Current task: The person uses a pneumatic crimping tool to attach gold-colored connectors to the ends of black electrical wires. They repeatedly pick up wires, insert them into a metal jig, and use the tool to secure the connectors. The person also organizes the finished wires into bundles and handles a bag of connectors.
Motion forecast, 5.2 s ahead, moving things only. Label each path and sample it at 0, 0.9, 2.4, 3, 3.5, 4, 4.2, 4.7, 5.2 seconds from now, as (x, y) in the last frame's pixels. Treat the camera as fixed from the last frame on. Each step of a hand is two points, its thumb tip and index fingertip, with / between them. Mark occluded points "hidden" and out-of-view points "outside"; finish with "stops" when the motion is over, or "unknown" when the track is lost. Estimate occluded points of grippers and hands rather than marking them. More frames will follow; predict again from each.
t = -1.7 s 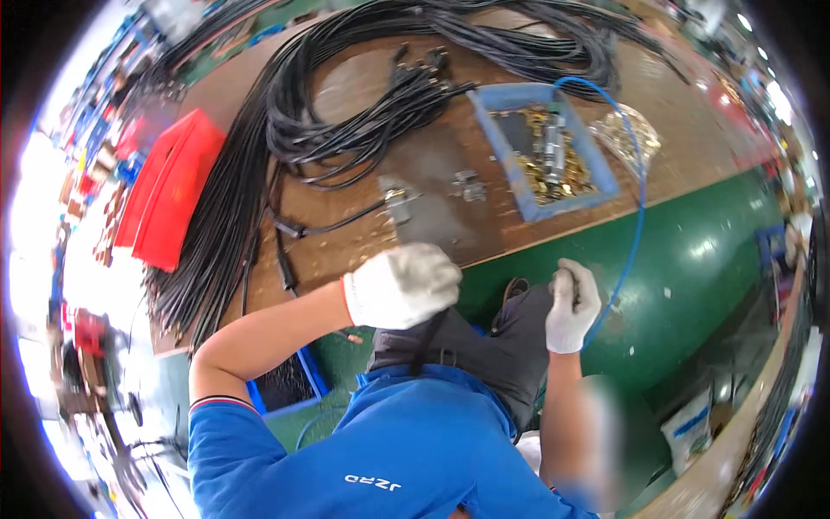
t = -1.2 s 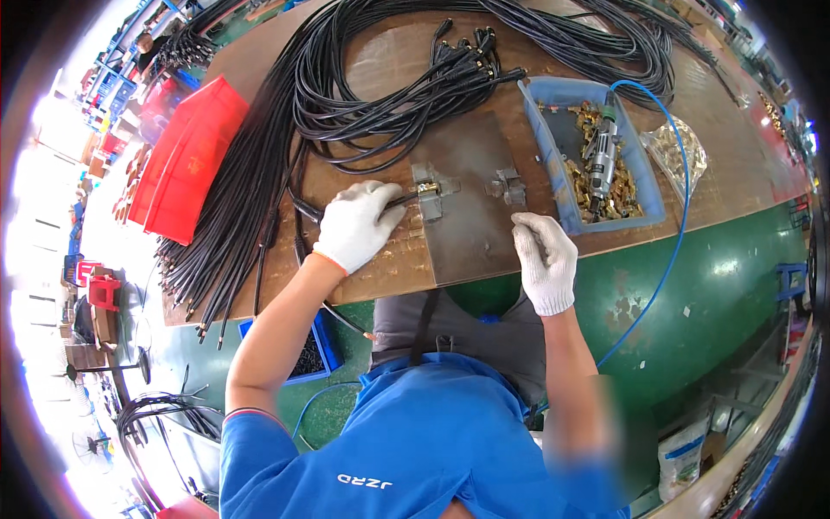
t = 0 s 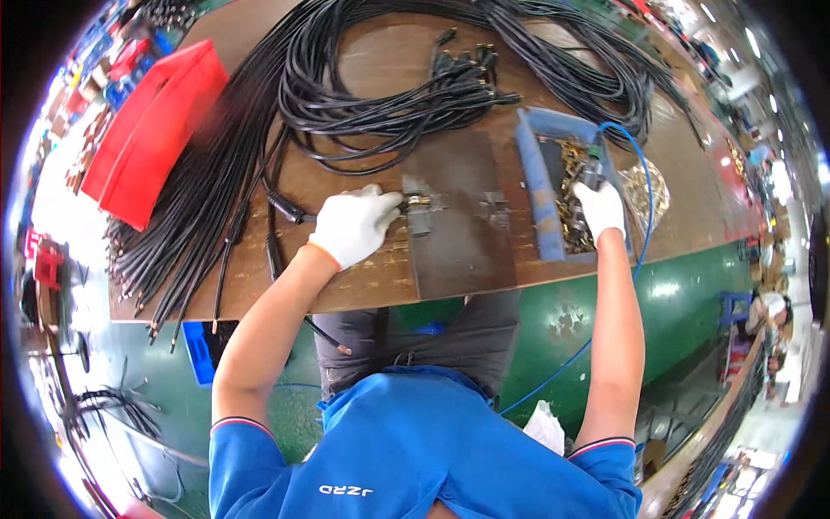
pneumatic tool with blue hose: (591, 179) (491, 116) (443, 114) (576, 99) (563, 172) (575, 176) stops
black cable with sleeve: (288, 209) (278, 203) (275, 199) (268, 201) (276, 207) (288, 195) (269, 210) (277, 190) (297, 189)
left hand: (393, 213)/(395, 200) (385, 208)/(387, 200) (385, 202)/(388, 192) (376, 197)/(384, 185) (374, 207)/(380, 195) (384, 185)/(389, 178) (369, 187)/(378, 181) (383, 207)/(383, 187) (297, 201)/(303, 170)
right hand: (576, 185)/(585, 189) (471, 111)/(484, 87) (388, 149)/(395, 124) (582, 69)/(579, 59) (556, 155)/(577, 157) (399, 186)/(398, 175) (379, 180)/(381, 168) (418, 183)/(405, 187) (433, 167)/(421, 168)

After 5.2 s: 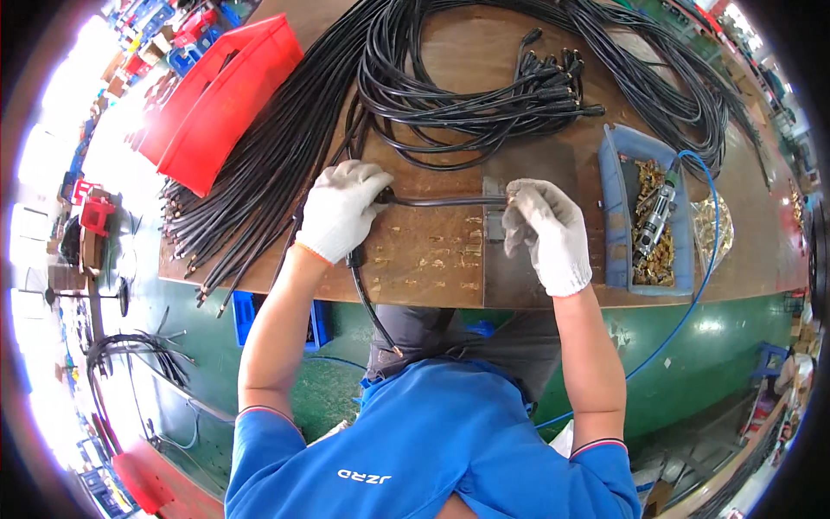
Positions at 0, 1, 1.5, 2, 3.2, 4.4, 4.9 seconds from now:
black cable with sleeve: (383, 197) (414, 233) (441, 237) (477, 160) (471, 131) (586, 111) (586, 111)
black cable with sleeve: (354, 263) (354, 263) (354, 263) (354, 263) (354, 263) (354, 249) (389, 287)
left hand: (381, 207)/(390, 178) (429, 257)/(433, 219) (449, 258)/(460, 218) (480, 197)/(490, 152) (521, 136)/(534, 143) (348, 281)/(357, 259) (389, 295)/(396, 276)
right hand: (525, 195)/(511, 192) (480, 252)/(480, 231) (489, 244)/(490, 228) (514, 154)/(508, 156) (520, 126)/(502, 136) (538, 157)/(528, 143) (402, 318)/(410, 289)

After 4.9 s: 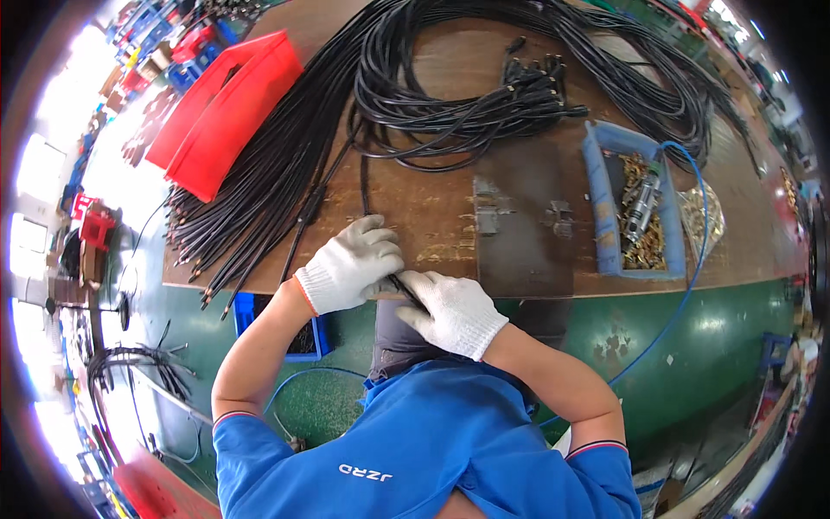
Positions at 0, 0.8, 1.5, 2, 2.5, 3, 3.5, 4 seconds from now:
black cable with sleeve: (389, 275) (383, 230) (382, 226) (370, 235) (370, 235) (370, 230) (367, 229) (374, 222)
gold connector: hidden hidden hidden hidden hidden (555, 195) (485, 197) (498, 229)
left hand: (390, 289)/(396, 270) (443, 281)/(449, 274) (441, 255)/(445, 246) (430, 247)/(435, 234) (430, 246)/(439, 232) (430, 247)/(441, 235) (434, 246)/(449, 229) (460, 247)/(479, 218)
right hand: (402, 309)/(410, 283) (466, 281)/(474, 286) (612, 198)/(608, 191) (600, 192)/(597, 188) (609, 164)/(610, 158) (562, 200)/(558, 184) (504, 201)/(498, 188) (516, 220)/(504, 216)

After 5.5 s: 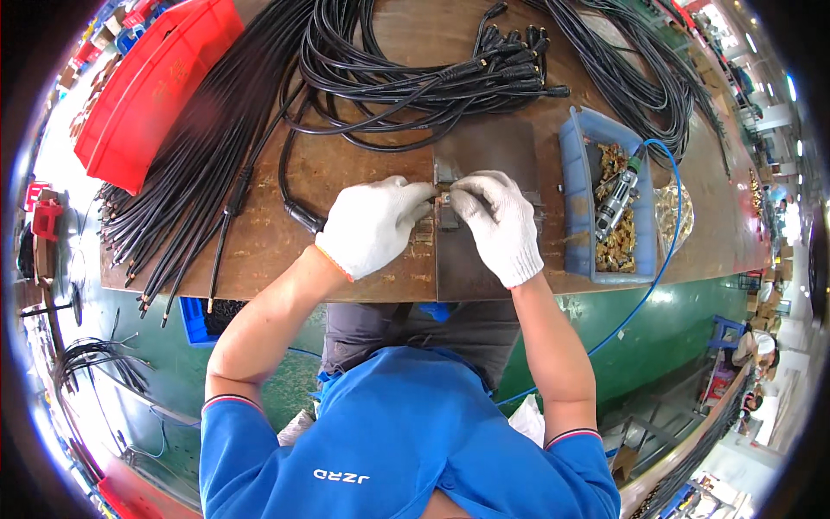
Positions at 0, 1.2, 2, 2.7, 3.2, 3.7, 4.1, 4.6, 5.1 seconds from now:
pneumatic tool with blue hose: (619, 199) (619, 199) (632, 189) (686, 217) (547, 141) (518, 130) (501, 134) (494, 131) (661, 166)
black cable with sleeve: (303, 217) (308, 214) (335, 206) (312, 208) (305, 212) stops
left hand: (422, 210)/(426, 193) (417, 201)/(427, 189) (433, 201)/(431, 197) (429, 193)/(429, 187) (422, 198)/(426, 189) (423, 199)/(426, 189) (420, 197)/(426, 189) (420, 193)/(423, 182) (427, 204)/(433, 187)
right hand: (458, 199)/(459, 190) (457, 192)/(458, 180) (620, 200)/(646, 189) (710, 193)/(700, 185) (532, 128)/(536, 97) (465, 154)/(467, 121) (439, 153)/(447, 133) (438, 144)/(442, 125) (667, 127)/(664, 121)

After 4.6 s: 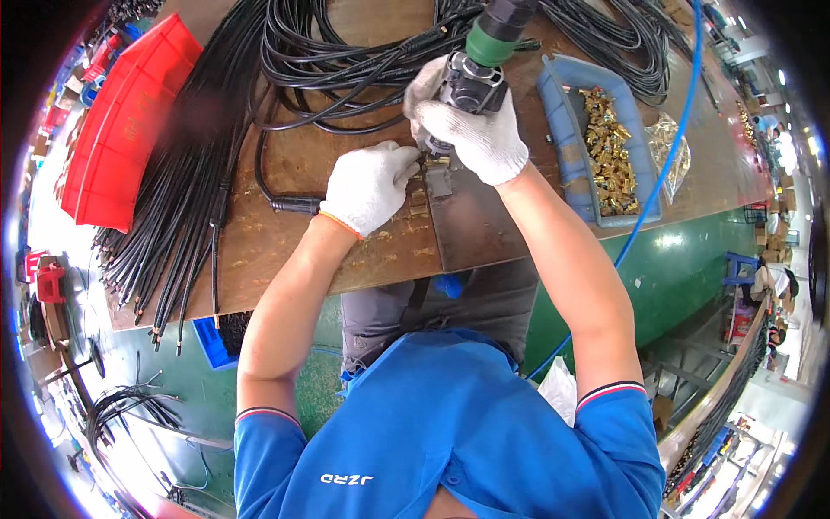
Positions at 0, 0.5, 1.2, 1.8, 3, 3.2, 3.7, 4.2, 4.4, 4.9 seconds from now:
pneumatic tool with blue hose: (469, 84) (649, 97) (628, 127) (615, 144) stops
black cable with sleeve: (296, 205) (297, 208) (303, 209) (315, 209) (358, 207) (369, 217) (378, 220) (404, 211) (403, 190) (380, 97)
gold connector: (437, 160) (444, 162) (455, 171) (456, 182) (448, 196) (441, 214) (430, 223) (440, 207) (450, 177) hidden
left hand: (410, 168)/(412, 157) (417, 176)/(421, 158) (430, 189)/(429, 169) (435, 202)/(429, 191) (376, 237)/(380, 188) (384, 242)/(389, 191) (400, 247)/(401, 202) (410, 232)/(429, 182) (408, 212)/(427, 141) (352, 25)/(411, 26)
right hand: (416, 110)/(416, 91) (647, 58)/(643, 53) (568, 116)/(570, 102) (466, 175)/(449, 172) (463, 204)/(457, 182) (461, 221)/(456, 198) (450, 228)/(445, 208) (461, 213)/(456, 199) (446, 191)/(441, 172) (451, 77)/(434, 96)

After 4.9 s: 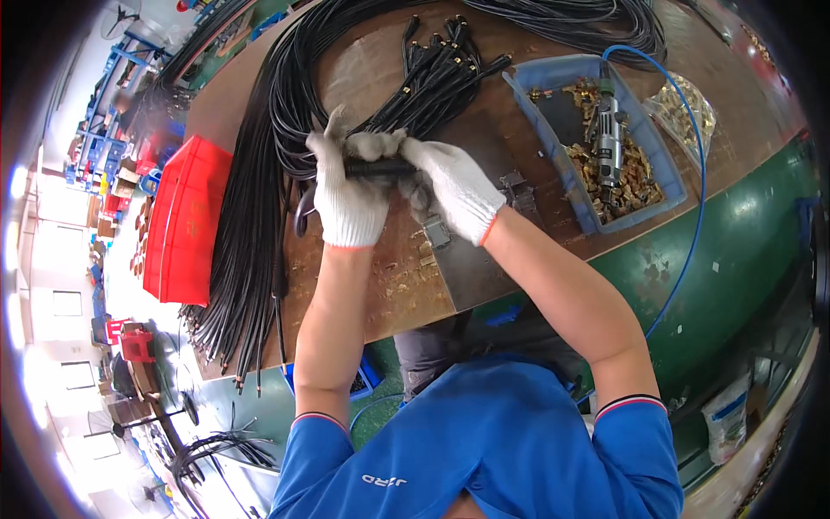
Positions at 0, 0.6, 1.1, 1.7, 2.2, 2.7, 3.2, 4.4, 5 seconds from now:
black cable with sleeve: (379, 169) (404, 141) (405, 163) (436, 247) (469, 110) stops
black cable with sleeve: (279, 279) (279, 279) (279, 279) (279, 279) (279, 279) (333, 257) (339, 238) (332, 240) (325, 238)
left hand: (310, 137)/(360, 113) (440, 129)/(452, 134) (379, 136)/(410, 144) (385, 189)/(430, 196) (325, 291)/(311, 285) (380, 297)/(369, 279) (420, 271)/(428, 247) (421, 256)/(430, 235) (405, 227)/(423, 192)
right hand: (416, 139)/(414, 157) (424, 120)/(409, 132) (459, 126)/(456, 125) (417, 263)/(416, 230) (485, 111)/(483, 101) (405, 321)/(410, 302) (443, 273)/(457, 263) (551, 96)/(542, 83) (487, 175)/(476, 156)

